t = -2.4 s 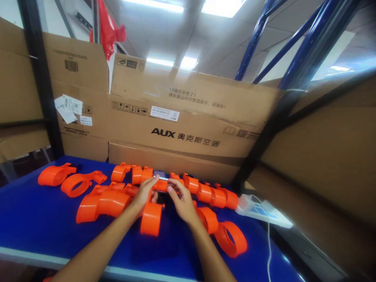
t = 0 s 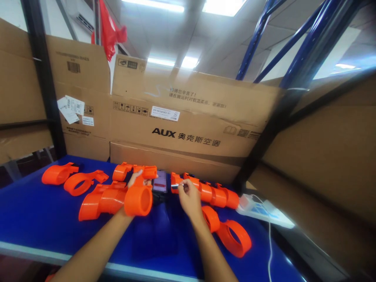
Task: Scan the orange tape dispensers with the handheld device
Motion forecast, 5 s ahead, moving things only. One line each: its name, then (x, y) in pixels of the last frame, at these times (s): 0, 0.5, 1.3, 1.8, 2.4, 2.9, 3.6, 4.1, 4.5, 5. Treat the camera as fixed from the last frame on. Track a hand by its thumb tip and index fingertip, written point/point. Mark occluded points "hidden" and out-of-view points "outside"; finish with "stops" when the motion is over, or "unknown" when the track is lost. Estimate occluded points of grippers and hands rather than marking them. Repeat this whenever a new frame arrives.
orange tape dispenser: (139, 197) (143, 200) (147, 199) (165, 189) (205, 189) (225, 191) (201, 209) (205, 225) stops
orange tape dispenser: (211, 219) (211, 219) (211, 219) (211, 219) (211, 219) (214, 214) (166, 184) (167, 196) (160, 193) (166, 199)
right hand: (179, 183)/(179, 186) (176, 187)/(176, 190) (165, 191)/(161, 186) (158, 205)/(165, 176) (203, 198)/(204, 174) (227, 187)/(221, 183) (199, 202)/(198, 201) (191, 195)/(190, 186) (182, 205)/(184, 193) (178, 199)/(179, 188)

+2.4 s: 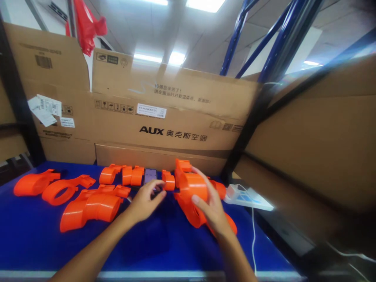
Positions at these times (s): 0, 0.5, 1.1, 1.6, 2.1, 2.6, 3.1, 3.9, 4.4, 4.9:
orange tape dispenser: (191, 185) (210, 184) (190, 204) (193, 219) stops
orange tape dispenser: (192, 211) (200, 208) (151, 184) (152, 196) (145, 194) (151, 200) (151, 196) (170, 194) (156, 204) (149, 208)
left hand: (164, 194)/(166, 183) (193, 202)/(195, 196) (146, 178)/(151, 169) (146, 190)/(157, 188) (142, 190)/(152, 185) (148, 195)/(158, 192) (148, 190)/(160, 186) (158, 197)/(161, 185) (146, 182)/(149, 173) (146, 181)/(149, 177)
right hand: (190, 193)/(191, 169) (212, 180)/(207, 176) (188, 196)/(188, 196) (180, 191)/(178, 182) (171, 202)/(173, 190) (167, 196)/(169, 185) (160, 180)/(159, 178) (176, 178)/(174, 179) (162, 181)/(158, 179) (157, 185)/(158, 190)

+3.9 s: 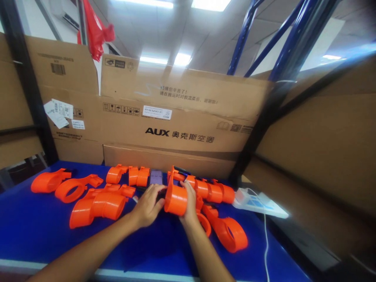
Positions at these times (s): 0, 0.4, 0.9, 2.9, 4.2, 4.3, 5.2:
orange tape dispenser: (176, 196) (162, 206) (155, 209) (142, 207) (150, 219) (150, 220) (150, 216)
left hand: (163, 199)/(167, 186) (152, 184)/(155, 174) (151, 182)/(154, 178) (143, 178)/(145, 186) (157, 186)/(155, 190) (156, 186)/(156, 190) (153, 183)/(152, 191)
right hand: (182, 180)/(179, 182) (167, 182)/(163, 181) (163, 187)/(163, 192) (162, 191)/(157, 185) (164, 193)/(162, 180) stops

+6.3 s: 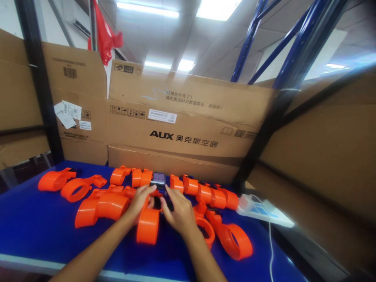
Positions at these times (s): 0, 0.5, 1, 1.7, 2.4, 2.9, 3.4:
orange tape dispenser: (149, 222) (152, 226) (146, 220) (151, 223) (143, 216) (146, 219) (150, 225)
left hand: (156, 185)/(155, 192) (159, 189)/(158, 194) (153, 184)/(152, 192) (159, 187)/(158, 190) (149, 179)/(149, 192) (153, 182)/(152, 190) (160, 190)/(162, 191)
right hand: (165, 199)/(165, 184) (167, 198)/(163, 188) (177, 191)/(173, 187) (166, 195)/(163, 185) (172, 202)/(171, 199) (171, 202)/(170, 199) (165, 191)/(164, 187)

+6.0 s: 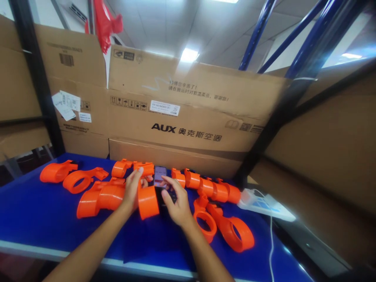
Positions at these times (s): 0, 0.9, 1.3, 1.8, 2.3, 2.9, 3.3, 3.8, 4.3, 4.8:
orange tape dispenser: (148, 198) (169, 180) (168, 188) (201, 213) (230, 217) (236, 239) (230, 230) stops
orange tape dispenser: (234, 231) (234, 231) (234, 231) (237, 230) (262, 231) (251, 189) (227, 179) (167, 178) (158, 193) (164, 198)
left hand: (143, 168)/(148, 176) (161, 183)/(161, 170) (165, 190)/(158, 167) (204, 210)/(198, 188) (230, 215)/(221, 202) (247, 247)/(227, 228) (216, 215)/(211, 213) (162, 166)/(163, 162) (156, 170)/(157, 168) (161, 175)/(161, 171)
right hand: (163, 191)/(161, 176) (167, 188)/(174, 170) (206, 193)/(207, 179) (228, 214)/(234, 224) (247, 210)/(255, 225) (243, 178)/(242, 181) (225, 172)/(223, 172) (164, 172)/(166, 170) (192, 175)/(185, 172) (170, 181)/(170, 186)

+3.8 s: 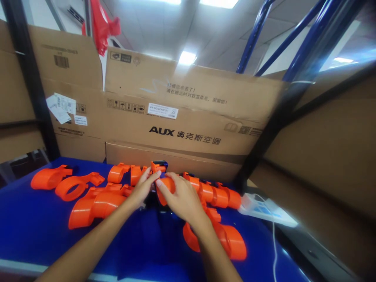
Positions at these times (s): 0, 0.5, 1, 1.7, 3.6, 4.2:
orange tape dispenser: (164, 186) (155, 201) (161, 207) (159, 214) hidden (154, 223)
left hand: (160, 171)/(161, 166) (154, 175)/(154, 173) (158, 180)/(159, 176) (160, 182)/(163, 181) unknown
right hand: (162, 178)/(164, 176) (191, 180)/(183, 177) (168, 187)/(168, 191) (169, 190)/(171, 198) (171, 188)/(170, 178) (167, 193)/(168, 178)

